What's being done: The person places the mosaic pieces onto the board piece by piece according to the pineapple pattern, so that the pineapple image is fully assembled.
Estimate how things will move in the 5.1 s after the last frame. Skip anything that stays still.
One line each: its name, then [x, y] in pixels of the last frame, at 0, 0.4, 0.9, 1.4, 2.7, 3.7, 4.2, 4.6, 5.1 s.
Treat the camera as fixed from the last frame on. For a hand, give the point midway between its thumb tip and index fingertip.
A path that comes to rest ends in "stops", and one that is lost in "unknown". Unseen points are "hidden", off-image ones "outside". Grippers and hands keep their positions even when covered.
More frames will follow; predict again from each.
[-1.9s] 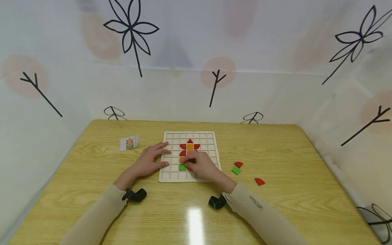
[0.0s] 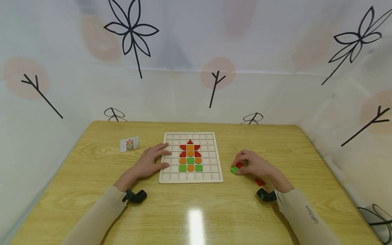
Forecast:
green square tile: [235, 170] [234, 168] [226, 160] [206, 166] [191, 176] stops
red quarter-circle tile: [239, 165] [239, 165] [239, 165] [239, 165] [239, 165] [239, 165] [238, 164] [239, 164] [228, 159]
right hand: [243, 171] [244, 168] [235, 161] [216, 166] [204, 172] [246, 165] [246, 166] [246, 164] [234, 161]

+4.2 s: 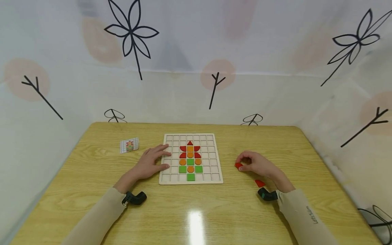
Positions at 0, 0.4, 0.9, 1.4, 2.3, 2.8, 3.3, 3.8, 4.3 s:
red quarter-circle tile: [238, 165] [238, 165] [227, 160] [208, 169] [199, 176] stops
right hand: [246, 167] [246, 165] [234, 162] [215, 171] [208, 177] [218, 171] [254, 169] [263, 180] [263, 181]

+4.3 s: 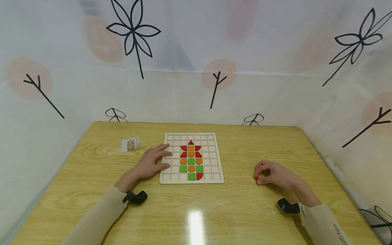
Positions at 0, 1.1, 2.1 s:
red quarter-circle tile: [257, 180] [209, 171] [185, 174]
right hand: [264, 181] [216, 172] [190, 174]

